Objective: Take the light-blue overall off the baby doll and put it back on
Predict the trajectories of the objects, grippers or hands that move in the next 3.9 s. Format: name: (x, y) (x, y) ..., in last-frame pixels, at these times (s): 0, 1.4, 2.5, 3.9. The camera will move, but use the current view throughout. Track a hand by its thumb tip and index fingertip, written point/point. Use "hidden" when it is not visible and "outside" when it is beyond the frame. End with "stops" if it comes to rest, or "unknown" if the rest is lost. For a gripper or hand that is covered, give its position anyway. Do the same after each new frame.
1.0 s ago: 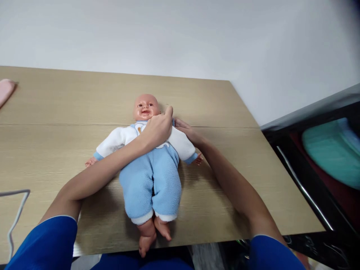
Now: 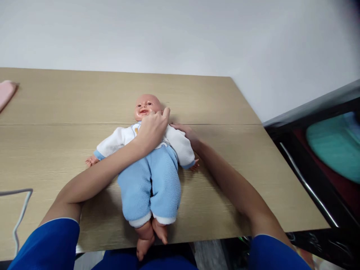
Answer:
baby doll in white top: (148, 150) (148, 148) (145, 151) (119, 135)
light-blue overall with elephant bib: (150, 173) (150, 165) (147, 170) (116, 170)
left hand: (159, 119)/(163, 117) (131, 149)/(131, 142) (171, 140)/(173, 122) (99, 111)/(115, 113)
right hand: (168, 125)/(168, 130) (171, 150)/(173, 152) (179, 149)/(188, 127) (124, 149)/(129, 141)

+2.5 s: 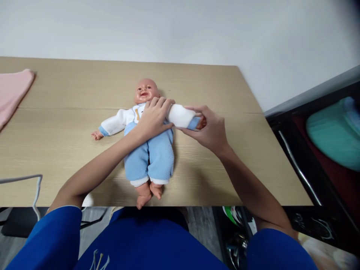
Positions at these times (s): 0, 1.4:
baby doll in white top: (147, 131) (125, 115)
light-blue overall with elephant bib: (149, 149) (122, 143)
left hand: (171, 123)/(174, 106) (108, 93)/(122, 96)
right hand: (177, 129)/(186, 109) (130, 125)/(134, 120)

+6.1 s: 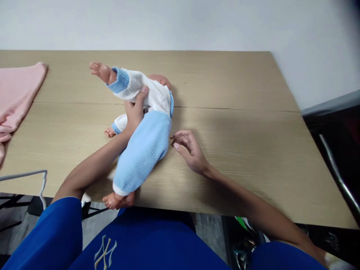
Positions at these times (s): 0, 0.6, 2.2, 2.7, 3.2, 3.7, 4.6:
baby doll in white top: (155, 116) (161, 128) (177, 149) outside (142, 235) (144, 243) (140, 229)
light-blue overall with elephant bib: (145, 146) (156, 151) (174, 177) outside (178, 228) (174, 232) (175, 231)
left hand: (143, 87)/(146, 85) (182, 110)/(173, 99) (145, 145)/(143, 132) unknown
right hand: (174, 144)/(174, 137) (199, 124)/(180, 117) (223, 141)/(214, 141) outside outside outside (157, 212)/(149, 205)

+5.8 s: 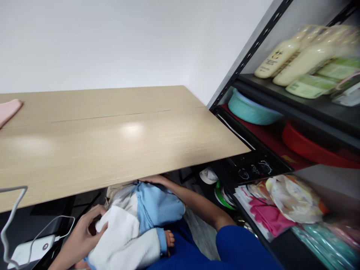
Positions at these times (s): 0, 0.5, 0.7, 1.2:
left hand: (111, 220)/(105, 226) (111, 218)/(103, 221) (113, 214)/(106, 217) (114, 210)/(108, 213)

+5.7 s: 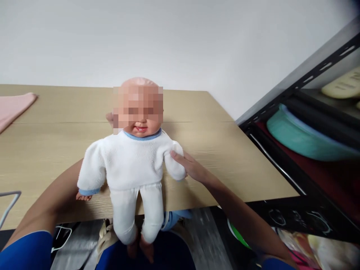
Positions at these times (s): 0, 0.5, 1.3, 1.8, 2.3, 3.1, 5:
baby doll in white top: (136, 174) (139, 163) (141, 151) (142, 152) (138, 151) (140, 150) (140, 138)
light-blue overall with elephant bib: (174, 219) hidden hidden hidden hidden hidden (169, 231)
right hand: (168, 152)/(165, 160) (166, 144)/(162, 145) (165, 151)/(171, 137) (178, 151)/(175, 140) (188, 130)/(185, 126) (181, 135)/(178, 138) (176, 224)/(176, 225)

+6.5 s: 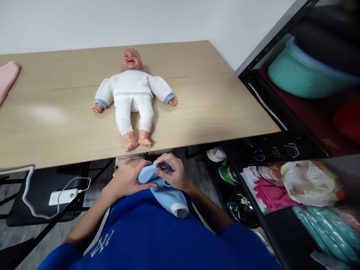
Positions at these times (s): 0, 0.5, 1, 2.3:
light-blue overall with elephant bib: (163, 187) (144, 180) (158, 167) (147, 161)
left hand: (155, 181)/(151, 168) (135, 168)/(133, 165) (158, 166)/(144, 144) (139, 135)/(141, 134)
right hand: (153, 172)/(154, 164) (153, 183)/(152, 174) (143, 132)/(146, 134) (148, 149)/(155, 150)

